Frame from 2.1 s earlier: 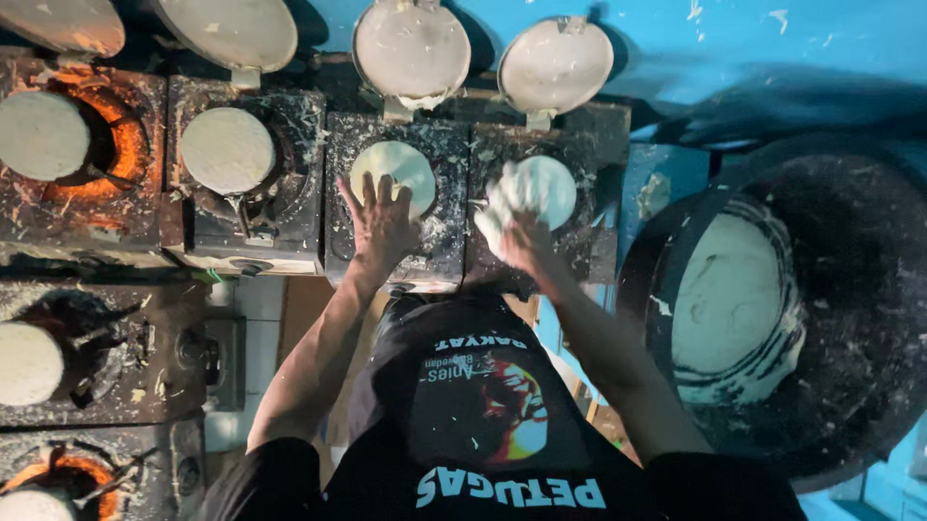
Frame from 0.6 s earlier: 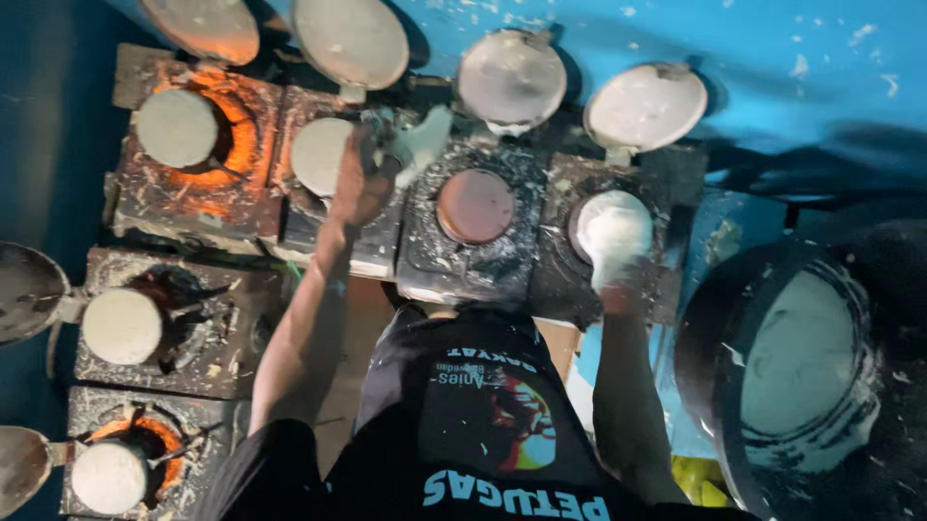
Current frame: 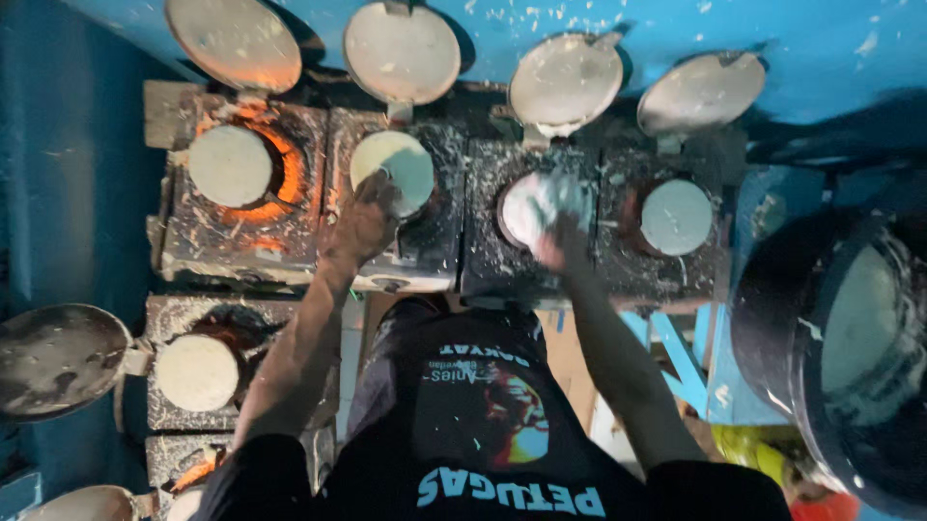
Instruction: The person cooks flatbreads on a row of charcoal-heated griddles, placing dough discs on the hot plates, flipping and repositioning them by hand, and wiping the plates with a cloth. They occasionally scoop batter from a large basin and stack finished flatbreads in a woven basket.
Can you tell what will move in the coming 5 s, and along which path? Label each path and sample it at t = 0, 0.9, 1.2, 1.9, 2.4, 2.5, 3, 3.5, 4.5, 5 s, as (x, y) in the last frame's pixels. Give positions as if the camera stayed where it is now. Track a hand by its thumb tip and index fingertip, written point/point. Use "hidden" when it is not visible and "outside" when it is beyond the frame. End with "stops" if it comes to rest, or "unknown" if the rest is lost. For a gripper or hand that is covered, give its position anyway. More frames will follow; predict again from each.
lump of white dough: (547, 205) (539, 215) (519, 206) (565, 184) (582, 189) (544, 186) (351, 167) (396, 170) (404, 184) (450, 154)
stack of thin flatbreads: (391, 172) (391, 171) (392, 171) (392, 166) (294, 184) (207, 233) (165, 380) (181, 376) (172, 367) (152, 374)
left hand: (396, 211)/(402, 183) (410, 219)/(399, 184) (424, 192)/(411, 181) (438, 171)/(403, 150) (268, 205)/(257, 191) (198, 260)/(185, 245) (212, 387)/(187, 373) (235, 398)/(199, 373) (206, 356)/(180, 341) (247, 207)/(233, 167)
right hand: (532, 224)/(539, 203) (511, 228)/(516, 202) (500, 206)/(508, 178) (553, 182)/(544, 168) (598, 146)/(572, 148) (564, 142)/(539, 142) (331, 189)/(321, 164) (379, 198)/(380, 176) (396, 182)/(403, 165) (455, 117)/(437, 126)

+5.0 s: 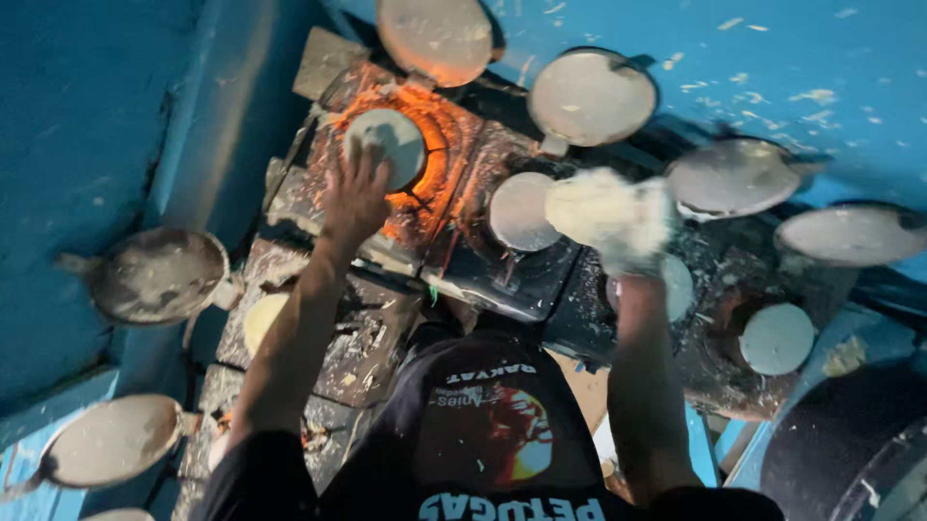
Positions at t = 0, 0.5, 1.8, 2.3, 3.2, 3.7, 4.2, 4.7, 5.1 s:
lump of white dough: (605, 211) (565, 229) (367, 174) (368, 142) (374, 226) (271, 306) (278, 287) (283, 291) (279, 282)
stack of thin flatbreads: (269, 323) (269, 323) (269, 328) (275, 324) (178, 380) (212, 478) stops
thin round flatbread: (384, 148) (298, 140) hidden hidden hidden hidden hidden hidden hidden
left hand: (392, 193)/(395, 152) (286, 154)/(282, 140) (327, 331)/(299, 318) (326, 329)/(302, 318) (205, 383)/(187, 376) (266, 464)/(242, 462) (288, 458)/(247, 453) (266, 450)/(239, 448) (274, 439)/(243, 446)
right hand: (628, 182)/(601, 180) (583, 200)/(548, 193) (341, 177)/(343, 159) (357, 132)/(354, 111) (353, 193)/(340, 205) (276, 335)/(269, 328) (292, 311)/(281, 286) (268, 304)/(268, 273) (262, 308)/(271, 279)

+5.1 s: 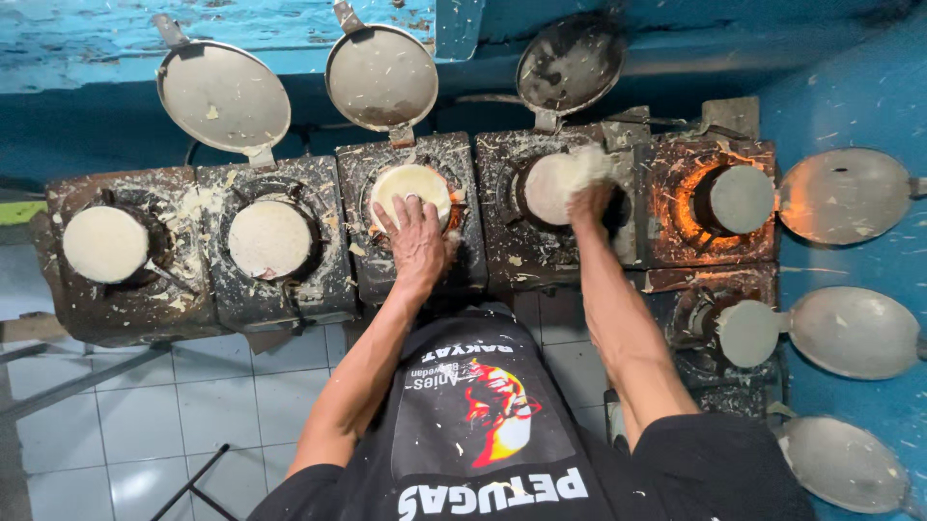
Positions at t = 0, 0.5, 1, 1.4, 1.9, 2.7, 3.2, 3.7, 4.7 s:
lump of white dough: (585, 171) (624, 167) (591, 199) (504, 213) (412, 214) (419, 194) (414, 199) (487, 184) (274, 218)
stack of thin flatbreads: (410, 197) (409, 197) (407, 198) (249, 170) (271, 228) (273, 227) (273, 228) (272, 232) (98, 237)
left hand: (442, 231)/(424, 207) (446, 231)/(423, 211) (413, 214)/(402, 206) (269, 206)/(251, 192) (321, 263)/(290, 238) (309, 261)/(291, 239) (302, 265)/(290, 248) (319, 279)/(290, 247) (123, 261)/(114, 242)
right hand: (557, 166)/(575, 162) (634, 131)/(626, 138) (609, 163)/(571, 173) (497, 192)/(478, 193) (394, 241)/(391, 213) (397, 191)/(415, 174) (421, 171)/(411, 193) (522, 164)/(490, 152) (253, 230)/(244, 201)

